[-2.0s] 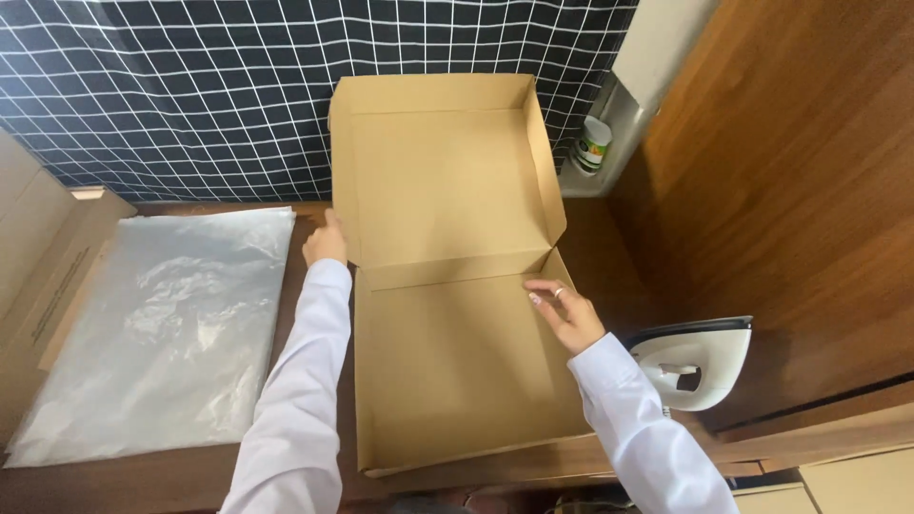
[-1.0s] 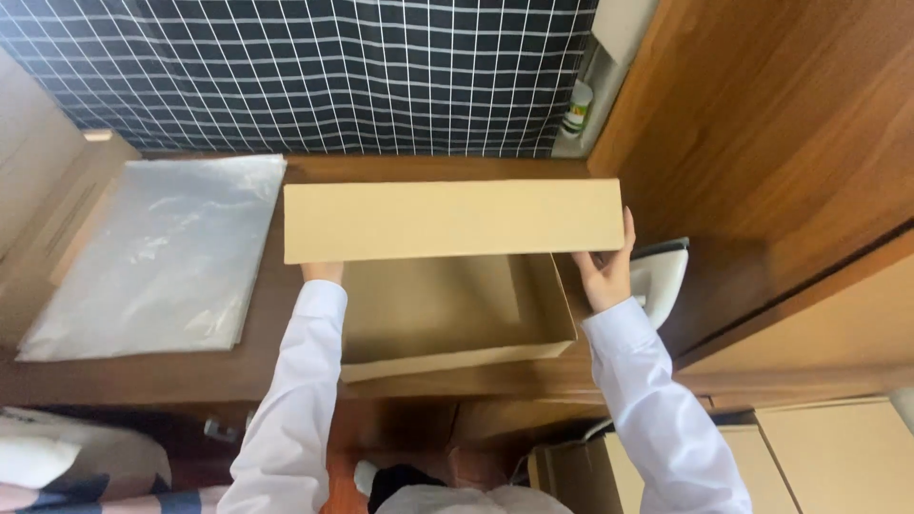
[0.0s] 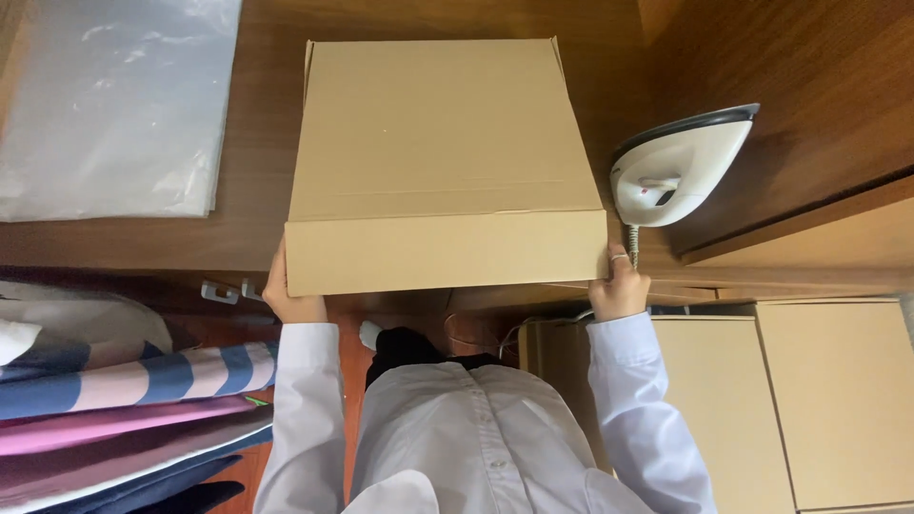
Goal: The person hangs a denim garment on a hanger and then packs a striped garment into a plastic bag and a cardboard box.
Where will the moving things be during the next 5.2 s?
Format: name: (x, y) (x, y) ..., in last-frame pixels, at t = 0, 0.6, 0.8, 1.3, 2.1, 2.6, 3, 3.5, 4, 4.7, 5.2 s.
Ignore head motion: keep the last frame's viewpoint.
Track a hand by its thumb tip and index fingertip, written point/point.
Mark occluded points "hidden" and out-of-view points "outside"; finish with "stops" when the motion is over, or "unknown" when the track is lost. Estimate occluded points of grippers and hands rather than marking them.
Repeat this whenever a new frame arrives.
brown cardboard mailer box: (443, 157) (442, 152) (442, 152) (441, 146) (440, 140) (441, 142) (440, 144) (432, 148) (430, 178) (568, 351) (779, 467)
left hand: (306, 246)/(291, 229) (319, 266)/(310, 246) (327, 274)/(319, 255) (288, 248)/(283, 224) (340, 242)/(304, 210) (327, 234)/(306, 207) (297, 223)/(286, 201) (318, 209)/(317, 214) (293, 251)/(305, 243) (378, 367)/(392, 347) (573, 392)/(585, 386)
right hand: (605, 268)/(607, 247) (580, 290)/(585, 263) (579, 291)/(588, 262) (581, 251)/(583, 223) (523, 240)/(540, 201) (523, 240)/(541, 201) (572, 228)/(605, 203) (557, 196)/(572, 208) (553, 268)/(558, 268) outside/(655, 512) outside

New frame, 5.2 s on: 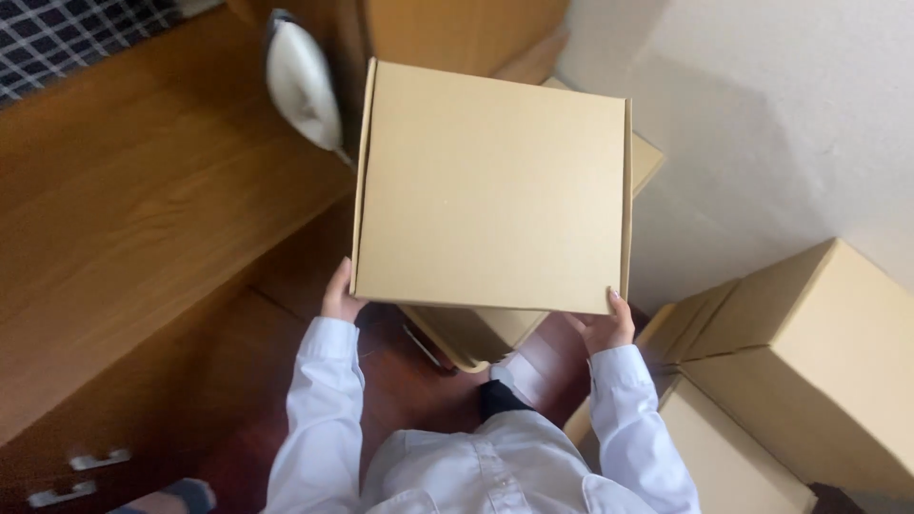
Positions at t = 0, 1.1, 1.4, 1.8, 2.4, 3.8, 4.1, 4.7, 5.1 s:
brown cardboard mailer box: (493, 191) (575, 148) (566, 146) (567, 142) (571, 134) stops
brown cardboard mailer box: (503, 326) (503, 326) (503, 326) (503, 326) (544, 209) (550, 202) (562, 212) (437, 295) (292, 378)
left hand: (349, 256)/(365, 251) (412, 224)/(419, 221) (420, 222)/(425, 220) (427, 223)/(432, 223) (434, 237)/(438, 235) (425, 264)/(428, 263) (410, 271)/(417, 269) (273, 361)/(264, 362) outside
right hand: (615, 289)/(602, 281) (626, 194)/(617, 211) (610, 205)/(614, 217) (608, 196)/(620, 211) (586, 251)/(591, 264) (568, 252)/(588, 259) (578, 257)/(596, 257) (550, 262)/(543, 258) (396, 269)/(400, 270)

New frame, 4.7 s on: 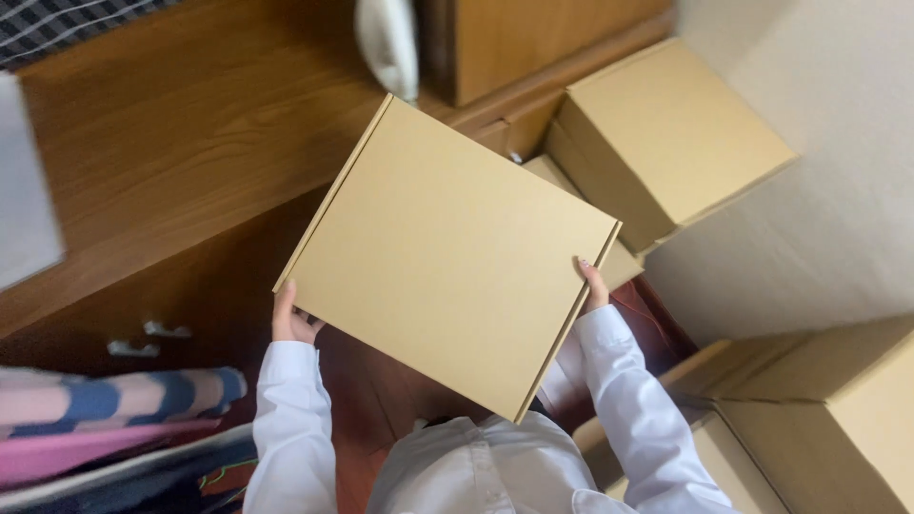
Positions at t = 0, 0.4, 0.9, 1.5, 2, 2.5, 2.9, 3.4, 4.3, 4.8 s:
brown cardboard mailer box: (450, 254) (320, 294) (244, 243) (238, 171) (237, 178) (240, 176) (240, 150) (210, 133) (167, 53) (148, 25)
left hand: (293, 276)/(290, 277) (142, 379)/(147, 388) (101, 351)/(117, 374) (130, 261)/(150, 291) (126, 275)/(152, 297) (147, 289)/(170, 315) (142, 268)/(173, 293) (4, 178)/(45, 195) outside outside
right hand: (585, 258)/(581, 255) (422, 224)/(432, 230) (348, 170)/(349, 186) (348, 156)/(356, 156) (331, 142)/(360, 157) (335, 170)/(369, 163) (357, 163)/(384, 161) (284, 61)/(316, 62) outside outside

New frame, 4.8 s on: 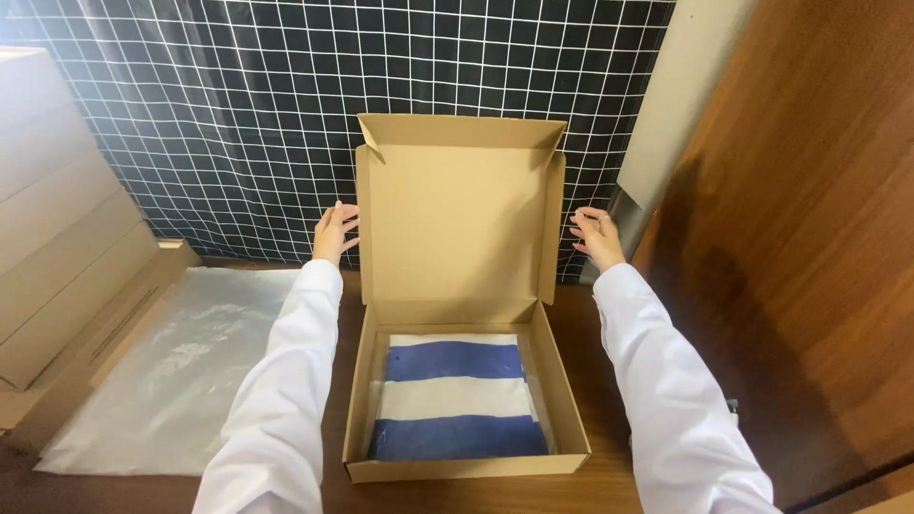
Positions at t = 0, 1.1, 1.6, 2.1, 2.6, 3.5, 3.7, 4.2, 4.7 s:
clear plastic zip bag: (456, 398) (462, 402) (461, 403) (465, 405) (467, 406) (462, 384) (464, 383) (466, 406) (463, 418)
blue and white striped garment: (456, 398) (462, 403) (461, 404) (462, 406) (465, 407) (460, 385) (462, 382) (459, 378) (456, 394)
left hand: (340, 200)/(354, 208) (397, 420)/(390, 414) (402, 456)/(381, 418) (406, 452)/(384, 445) (414, 465)/(399, 419) (380, 417)/(378, 412) (378, 409)/(372, 417) (372, 416)/(358, 378) (354, 432)/(354, 410)
right hand: (577, 213)/(580, 212) (520, 446)/(542, 425) (509, 456)/(546, 418) (509, 482)/(530, 425) (508, 463)/(537, 453) (531, 443)/(544, 439) (530, 426)/(545, 436) (565, 404)/(538, 393) (541, 466)/(538, 475)

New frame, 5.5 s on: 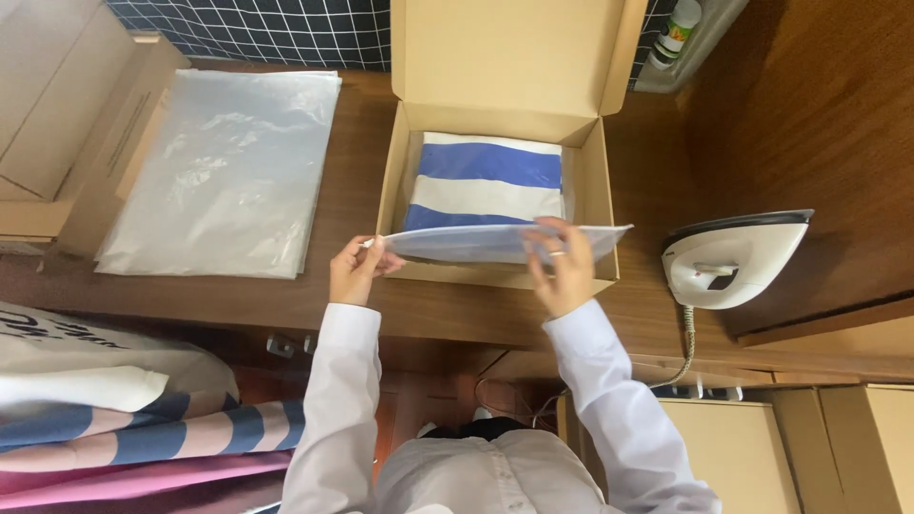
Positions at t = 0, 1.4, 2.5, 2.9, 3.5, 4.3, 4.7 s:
left hand: (380, 238)/(387, 241) (381, 222)/(384, 241) (374, 208)/(375, 225) (434, 209)/(427, 208) (520, 228)/(519, 227) (461, 248)/(455, 241) (460, 242)/(458, 233)
right hand: (531, 249)/(524, 235) (501, 252)/(505, 253) (600, 248)/(615, 256) (583, 250)/(594, 252) (588, 253)/(598, 256) (482, 256)/(484, 256) (486, 266)/(489, 254)

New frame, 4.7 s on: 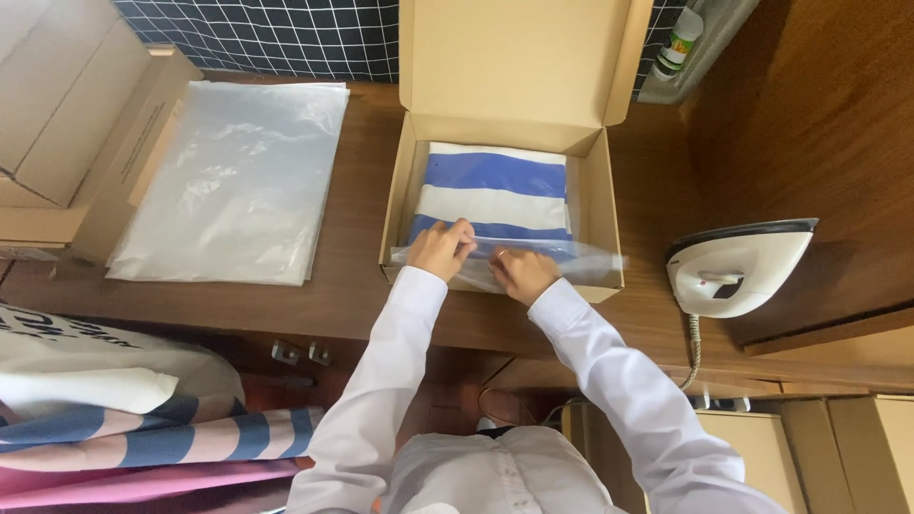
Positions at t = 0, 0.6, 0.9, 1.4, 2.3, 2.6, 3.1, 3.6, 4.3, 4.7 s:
clear plastic zip bag: (496, 217) (497, 217) (493, 212) (494, 208) (491, 207) (521, 209) (599, 171) (547, 180) (435, 164) (434, 154)
blue and white striped garment: (494, 203) (494, 203) (494, 205) (495, 201) (491, 188) (470, 199) (531, 186) (580, 183) (683, 193) (707, 188)
left hand: (470, 249)/(468, 240) (457, 224)/(464, 197) (439, 207)/(434, 165) (440, 210)/(429, 172) (404, 198)/(409, 191) (391, 189)/(396, 183) (427, 143)/(418, 148) (362, 138)/(374, 148) (290, 143)/(303, 152) (291, 143)/(304, 152)
right hand: (495, 273)/(499, 261) (483, 259)/(486, 256) (479, 274)/(476, 241) (463, 263)/(450, 246) (473, 220)/(465, 203) (505, 210)/(501, 184) (539, 169)/(565, 148) (601, 192)/(603, 168) (702, 165)/(718, 138) (726, 176)/(755, 148)

